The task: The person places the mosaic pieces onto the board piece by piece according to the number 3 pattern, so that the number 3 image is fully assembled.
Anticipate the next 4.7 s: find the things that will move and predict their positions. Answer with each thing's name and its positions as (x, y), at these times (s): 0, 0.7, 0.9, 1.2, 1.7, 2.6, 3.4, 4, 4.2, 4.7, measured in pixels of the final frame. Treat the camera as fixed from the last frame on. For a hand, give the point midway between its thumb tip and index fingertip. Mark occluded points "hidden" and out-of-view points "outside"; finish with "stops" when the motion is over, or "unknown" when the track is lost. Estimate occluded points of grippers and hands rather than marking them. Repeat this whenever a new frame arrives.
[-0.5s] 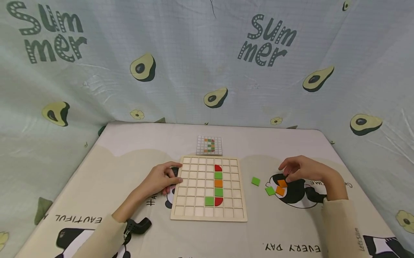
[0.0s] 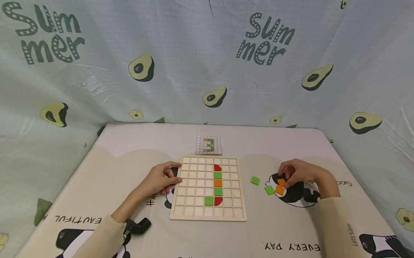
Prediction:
orange square tile: (281, 183) (278, 178) (279, 179) (278, 178) (277, 176) (268, 167) (253, 164) (240, 166) (234, 169) (217, 180)
right hand: (279, 182) (276, 180) (276, 180) (275, 180) (273, 178) (265, 169) (251, 166) (237, 168) (231, 171) (215, 184)

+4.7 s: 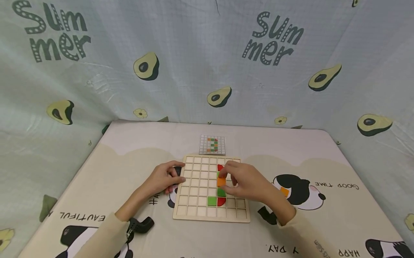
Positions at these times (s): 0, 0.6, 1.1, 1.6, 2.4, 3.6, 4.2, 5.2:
orange square tile: (221, 181) (205, 193) (204, 199) stops
right hand: (218, 184) (201, 195) (200, 200) (200, 200) (200, 202) (223, 176) (239, 169) (257, 181)

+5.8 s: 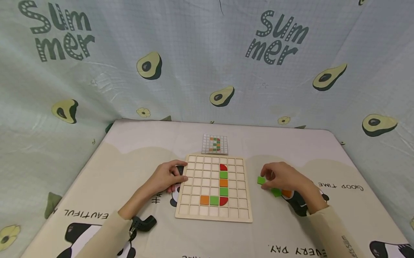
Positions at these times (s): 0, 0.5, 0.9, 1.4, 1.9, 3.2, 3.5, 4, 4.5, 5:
green square tile: (261, 180) (261, 180) (261, 177) (258, 174) (250, 173) (220, 175) (216, 177) (215, 181) stops
right hand: (258, 183) (257, 181) (257, 178) (256, 176) (246, 175) (217, 177) (214, 179) (212, 183) stops

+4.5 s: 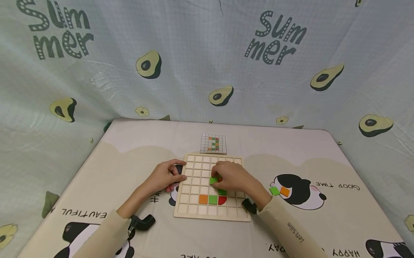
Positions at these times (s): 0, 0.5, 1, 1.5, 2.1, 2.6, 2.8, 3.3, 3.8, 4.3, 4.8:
right hand: (210, 183) (210, 183) (210, 183) (210, 181) (228, 172) (250, 172) (255, 176) (266, 184) (270, 192) (267, 187) (268, 187)

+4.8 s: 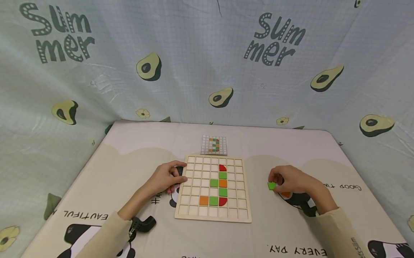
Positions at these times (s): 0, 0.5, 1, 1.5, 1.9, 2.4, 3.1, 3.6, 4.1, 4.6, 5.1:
green square tile: (272, 186) (271, 184) (270, 182) (269, 179) (267, 178) (265, 176) (256, 172) (244, 168) (234, 165) (227, 163) (219, 162)
right hand: (269, 188) (268, 185) (267, 183) (266, 180) (265, 178) (262, 177) (253, 174) (241, 170) (231, 166) (223, 164) (216, 163)

